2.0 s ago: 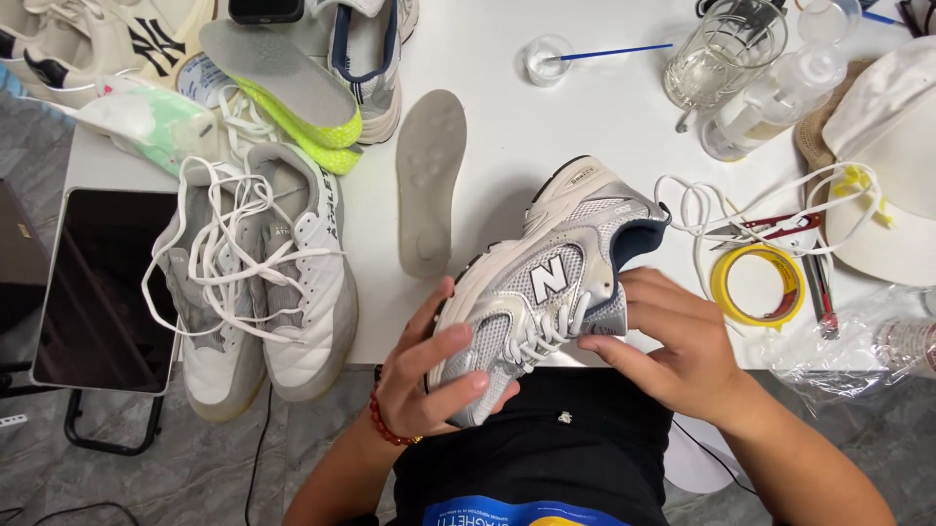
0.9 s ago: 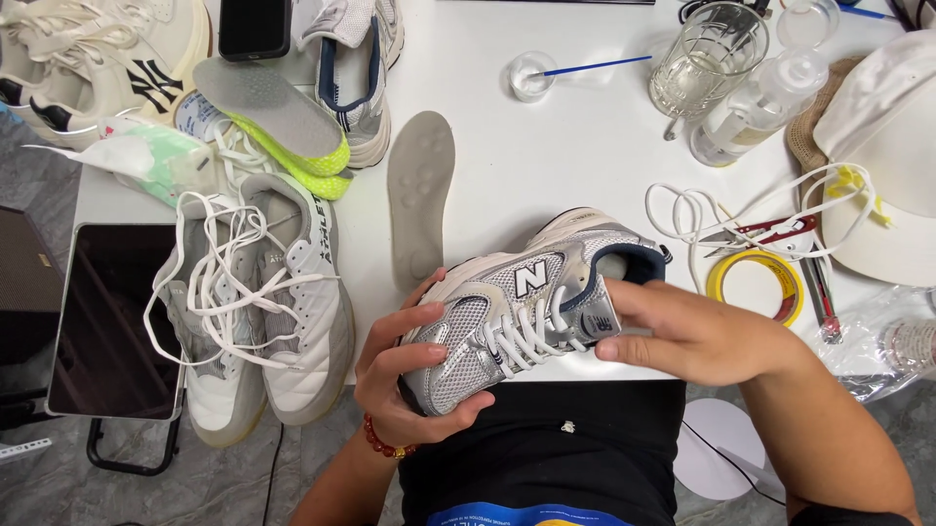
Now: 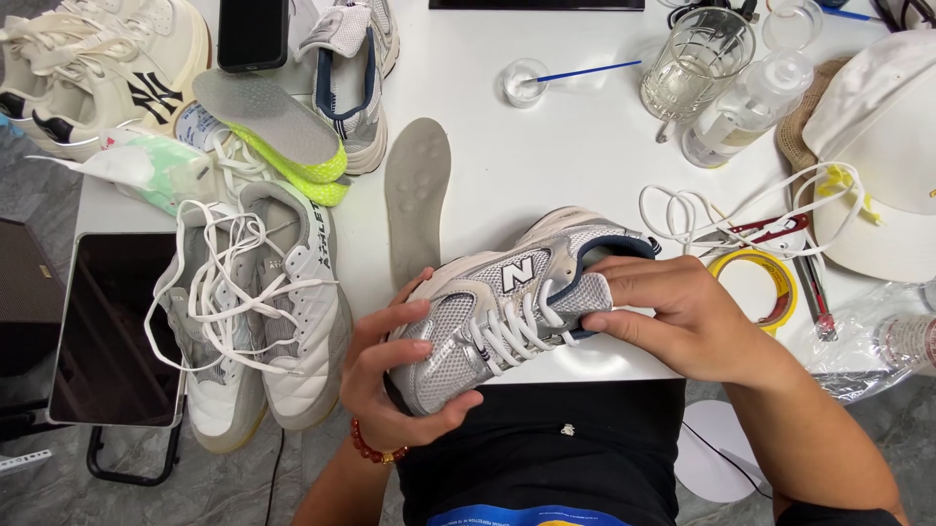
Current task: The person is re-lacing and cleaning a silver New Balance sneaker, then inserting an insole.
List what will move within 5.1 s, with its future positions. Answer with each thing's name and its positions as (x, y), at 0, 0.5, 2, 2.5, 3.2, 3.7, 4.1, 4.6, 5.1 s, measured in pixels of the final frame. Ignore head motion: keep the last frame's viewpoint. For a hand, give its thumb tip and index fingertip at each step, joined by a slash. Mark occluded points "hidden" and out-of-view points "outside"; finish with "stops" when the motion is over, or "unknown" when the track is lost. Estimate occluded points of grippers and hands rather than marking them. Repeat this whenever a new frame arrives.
silver New Balance sneaker with white laces: (512, 307) (520, 306) (528, 300) (543, 293) (528, 300) (496, 322) (489, 332) (505, 315) (499, 307)
left hand: (481, 399)/(430, 348) (493, 398)/(443, 354) (492, 386)/(450, 339) (520, 390)/(482, 386) (483, 378)/(436, 310) (367, 248)/(423, 209) (366, 233)/(437, 209) (399, 249)/(498, 206) (405, 261)/(475, 214)
right hand: (594, 321)/(578, 304) (596, 300)/(590, 313) (601, 292)/(583, 303) (630, 294)/(617, 305) (629, 303)/(614, 303) (555, 418)/(620, 328) (522, 430)/(594, 375) (526, 437)/(634, 394) (525, 453)/(537, 403)

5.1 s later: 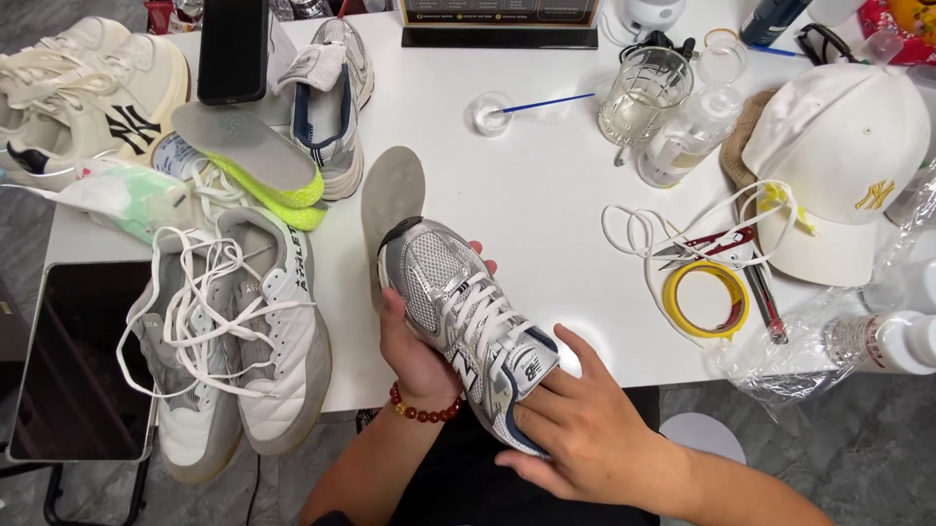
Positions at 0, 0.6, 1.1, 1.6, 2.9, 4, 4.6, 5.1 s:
silver New Balance sneaker with white laces: (471, 324) (615, 270) (603, 226) (552, 201) stops
silver New Balance sneaker without laces: (329, 105) (329, 105) (329, 105) (329, 105) (368, 118) (454, 321) (475, 327) (466, 321)
gray insole with massage bumps: (392, 197) (392, 197) (361, 247) (364, 285) (513, 306) (534, 345) (542, 331) (552, 298)
left hand: (380, 286)/(446, 240) (449, 311)/(401, 264) (411, 313)/(369, 268) (443, 347)/(411, 329) (337, 193)/(330, 160) (499, 447)/(493, 427) (433, 264)/(428, 249) (430, 269)/(414, 234)
right hand: (505, 468)/(514, 417) (599, 374)/(631, 357) (579, 304)/(602, 295) (538, 312)/(563, 283) (532, 340)/(519, 296) (550, 338)/(532, 360) (555, 318)/(520, 327) (588, 324)/(564, 306)

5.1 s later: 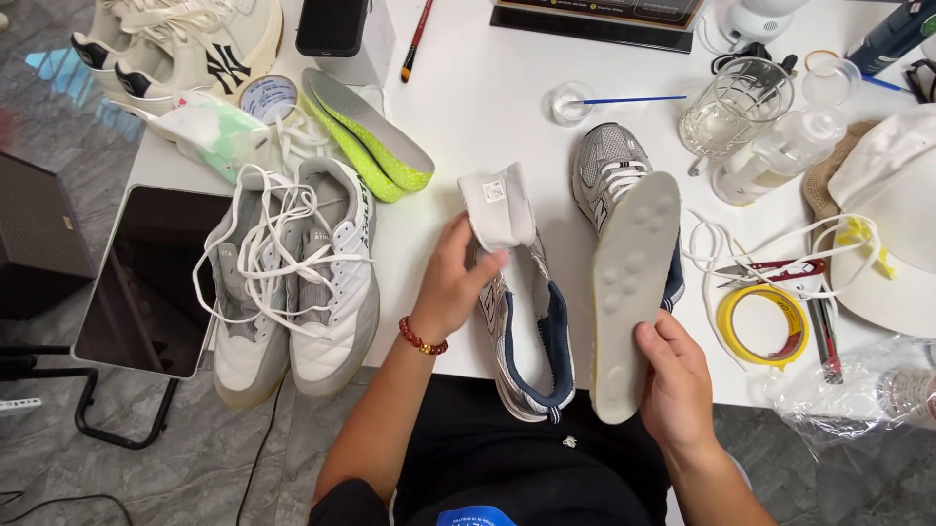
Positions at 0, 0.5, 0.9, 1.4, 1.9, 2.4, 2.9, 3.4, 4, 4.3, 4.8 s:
silver New Balance sneaker without laces: (519, 304) (524, 288) (522, 296) (514, 338) (598, 475) (455, 377) (721, 498) (505, 340) (521, 347) (533, 359) (529, 363)
gray insole with massage bumps: (632, 295) (609, 285) (624, 319) (654, 389) (662, 380) (765, 393) (749, 356) (697, 395) (818, 389) (707, 295) (695, 204)
left hand: (494, 246)/(479, 209) (498, 273)/(504, 215) (488, 264)/(495, 214) (449, 259)/(453, 247) (538, 456)/(557, 310) (482, 399)/(464, 261) (628, 508)/(718, 398) (408, 260)/(518, 235) (447, 256)/(544, 258) (458, 255)/(519, 254) (467, 260)/(518, 259)
right hand: (645, 328)/(620, 306) (627, 330)/(623, 301) (651, 362)/(637, 332) (669, 417)/(626, 364) (671, 445)/(630, 388) (758, 422)/(720, 415) (730, 421)/(697, 375) (660, 494)/(740, 362) (769, 525)/(721, 350) (700, 428)/(647, 276) (704, 225)/(672, 177)

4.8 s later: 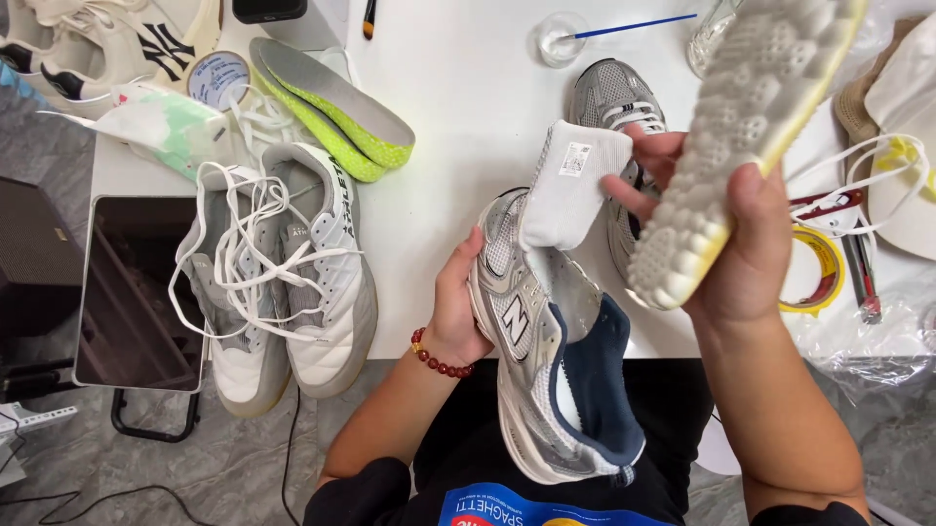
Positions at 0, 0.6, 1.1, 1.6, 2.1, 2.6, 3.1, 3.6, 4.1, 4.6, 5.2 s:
silver New Balance sneaker without laces: (548, 336) (536, 291) (509, 272) (509, 263) (558, 295) (569, 323) (570, 322) (569, 309) (551, 314) (559, 348) (534, 302)
gray insole with massage bumps: (739, 146) (713, 299) (662, 317) (663, 312) hidden hidden hidden hidden (681, 427) (637, 396) (619, 314)
left hand: (472, 228)/(529, 221) (445, 227)/(495, 205) (435, 258)/(471, 223) (428, 276)/(453, 199) (493, 323)/(518, 222) (511, 371)/(530, 239) (501, 366)/(539, 238) (496, 327)/(492, 228) (467, 282)/(525, 250) (498, 248)/(556, 251) (461, 265)/(510, 242)
right hand: (754, 175)/(707, 112) (700, 373)/(759, 253) (699, 377)/(697, 283) (651, 360)/(676, 262) (623, 343)/(639, 268) (616, 367)/(633, 312) (620, 360)/(638, 305) (616, 359)/(627, 273) (654, 359)/(618, 286) (662, 232)/(711, 232) (618, 359)/(593, 297)

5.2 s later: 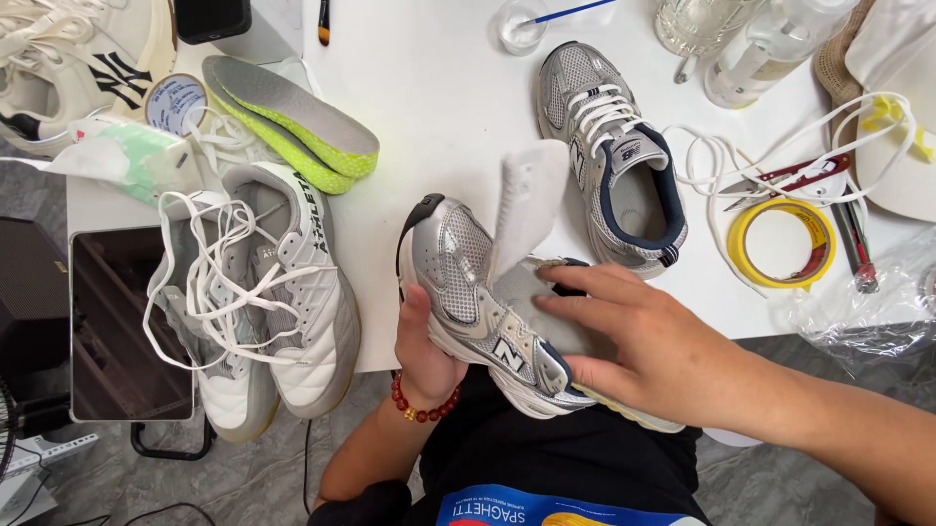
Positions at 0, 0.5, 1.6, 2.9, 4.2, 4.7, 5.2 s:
silver New Balance sneaker without laces: (490, 314) (512, 338) (507, 346) (498, 332) (464, 287) (468, 256) (466, 267)
gray insole with massage bumps: (563, 329) (601, 391) hidden hidden (550, 444) (527, 337) (577, 362)
left hand: (408, 285)/(462, 253) (435, 345)/(441, 246) (404, 355)/(437, 262) (395, 369)/(433, 253) (356, 218)/(436, 194) (397, 205)/(449, 181) (380, 247)/(430, 208)
right hand: (573, 371)/(543, 308) (557, 405)/(523, 326) (548, 382)/(526, 338) (536, 380)/(513, 336) (521, 381)/(489, 309) (524, 334)/(496, 274) (525, 347)/(490, 252)

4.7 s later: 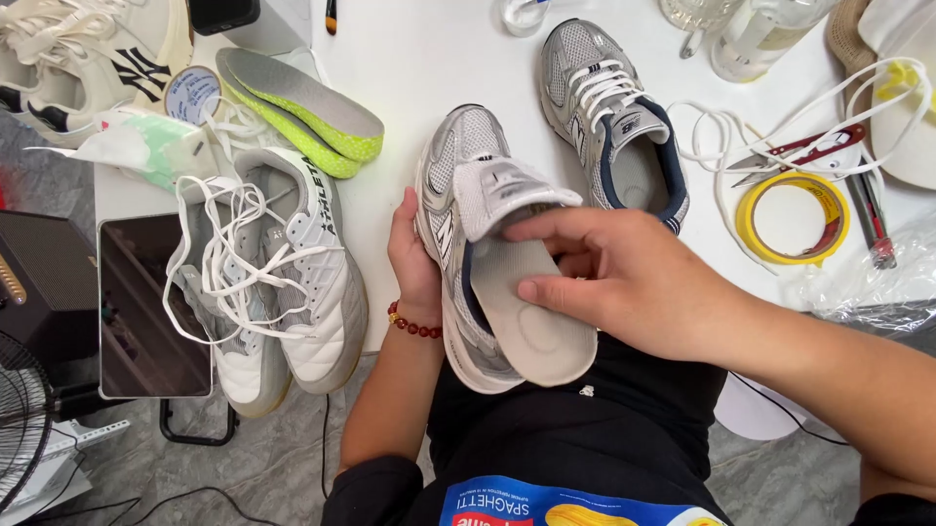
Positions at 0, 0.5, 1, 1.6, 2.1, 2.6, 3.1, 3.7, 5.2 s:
silver New Balance sneaker without laces: (475, 241) (472, 248) (475, 267) (483, 276) (462, 272) (479, 279) (506, 282) (474, 285) (439, 258)
gray insole with massage bumps: (526, 300) (577, 328) hidden hidden hidden hidden hidden (565, 366) (492, 342)
left hand: (407, 191)/(457, 168) (389, 228)/(438, 192) (398, 272)/(441, 221) (403, 292)/(451, 240) (386, 280)/(443, 226) (401, 291)/(458, 246) (438, 302)/(492, 261) (390, 257)/(463, 232) (346, 251)/(399, 201)
right hand: (526, 303)/(499, 249) (527, 319)/(494, 229) (544, 332)/(495, 250) (534, 309)/(507, 270) (507, 311)/(491, 252) (514, 300)/(500, 266) (526, 290)/(506, 271) (537, 332)/(483, 255) (520, 334)/(516, 307)

